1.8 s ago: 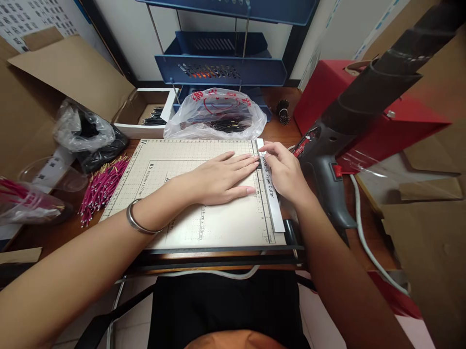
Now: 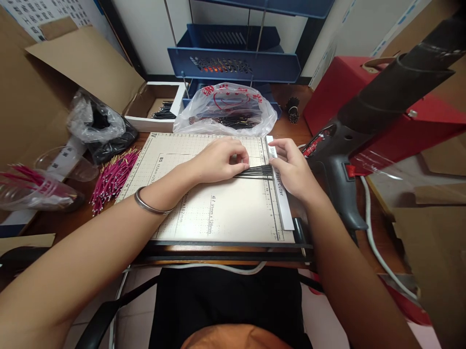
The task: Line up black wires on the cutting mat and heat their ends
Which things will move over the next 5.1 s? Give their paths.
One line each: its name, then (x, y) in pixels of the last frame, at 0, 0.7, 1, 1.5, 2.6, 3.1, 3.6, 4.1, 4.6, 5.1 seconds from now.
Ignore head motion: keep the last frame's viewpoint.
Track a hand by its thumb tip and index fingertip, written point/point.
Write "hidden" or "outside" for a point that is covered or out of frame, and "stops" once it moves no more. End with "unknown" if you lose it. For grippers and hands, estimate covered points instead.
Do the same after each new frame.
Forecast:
short black wire: hidden (249, 160) (245, 154) (252, 147) (254, 140) stops
left hand: (245, 165)/(244, 168) (241, 159)/(240, 164) (238, 154)/(237, 158) (247, 147)/(245, 149) (248, 142)/(248, 145) stops
right hand: (269, 161)/(267, 149) (267, 160)/(270, 143) (267, 153)/(271, 134) (262, 139)/(259, 126) (259, 144)/(257, 130) stops

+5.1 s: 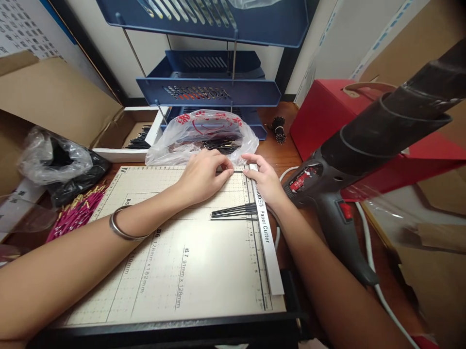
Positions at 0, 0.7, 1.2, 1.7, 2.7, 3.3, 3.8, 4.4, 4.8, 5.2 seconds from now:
short black wire: hidden hidden hidden hidden hidden hidden (240, 182) (237, 180) (235, 172) (236, 172)
left hand: (231, 170)/(229, 174) (231, 171)/(230, 173) (232, 171)/(230, 173) (240, 175)/(237, 179) (239, 201)/(244, 206) (242, 199)/(245, 203) (235, 179)/(233, 186) (229, 175)/(233, 180) (227, 172)/(232, 172) (231, 173)/(236, 174)

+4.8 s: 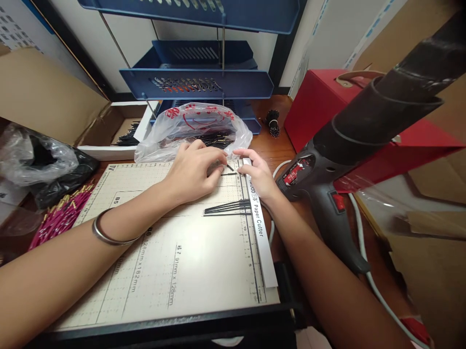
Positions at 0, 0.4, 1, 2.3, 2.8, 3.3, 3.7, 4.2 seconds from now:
left hand: (220, 167)/(226, 167) (225, 168)/(230, 170) (224, 167)/(225, 166) (226, 167)/(225, 170) (226, 167)/(225, 170) (228, 171)/(224, 174) stops

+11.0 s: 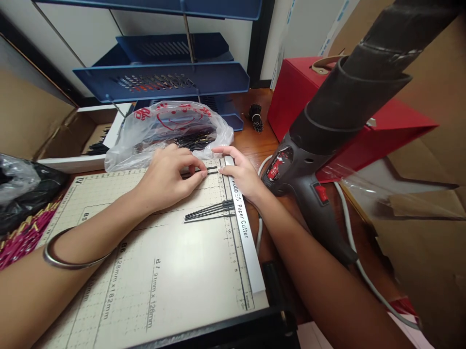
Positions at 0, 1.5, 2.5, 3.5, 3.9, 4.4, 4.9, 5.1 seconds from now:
left hand: (206, 172)/(203, 175) (212, 183)/(207, 187) (208, 177)/(204, 182) stops

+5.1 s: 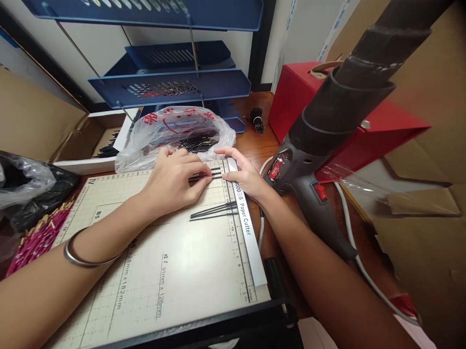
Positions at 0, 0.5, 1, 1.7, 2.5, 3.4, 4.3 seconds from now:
left hand: (211, 176)/(207, 181) (210, 177)/(206, 181) (210, 175)/(205, 181) (211, 176)/(206, 181) (211, 176)/(206, 181) (211, 176)/(206, 181) (218, 183)/(214, 191)

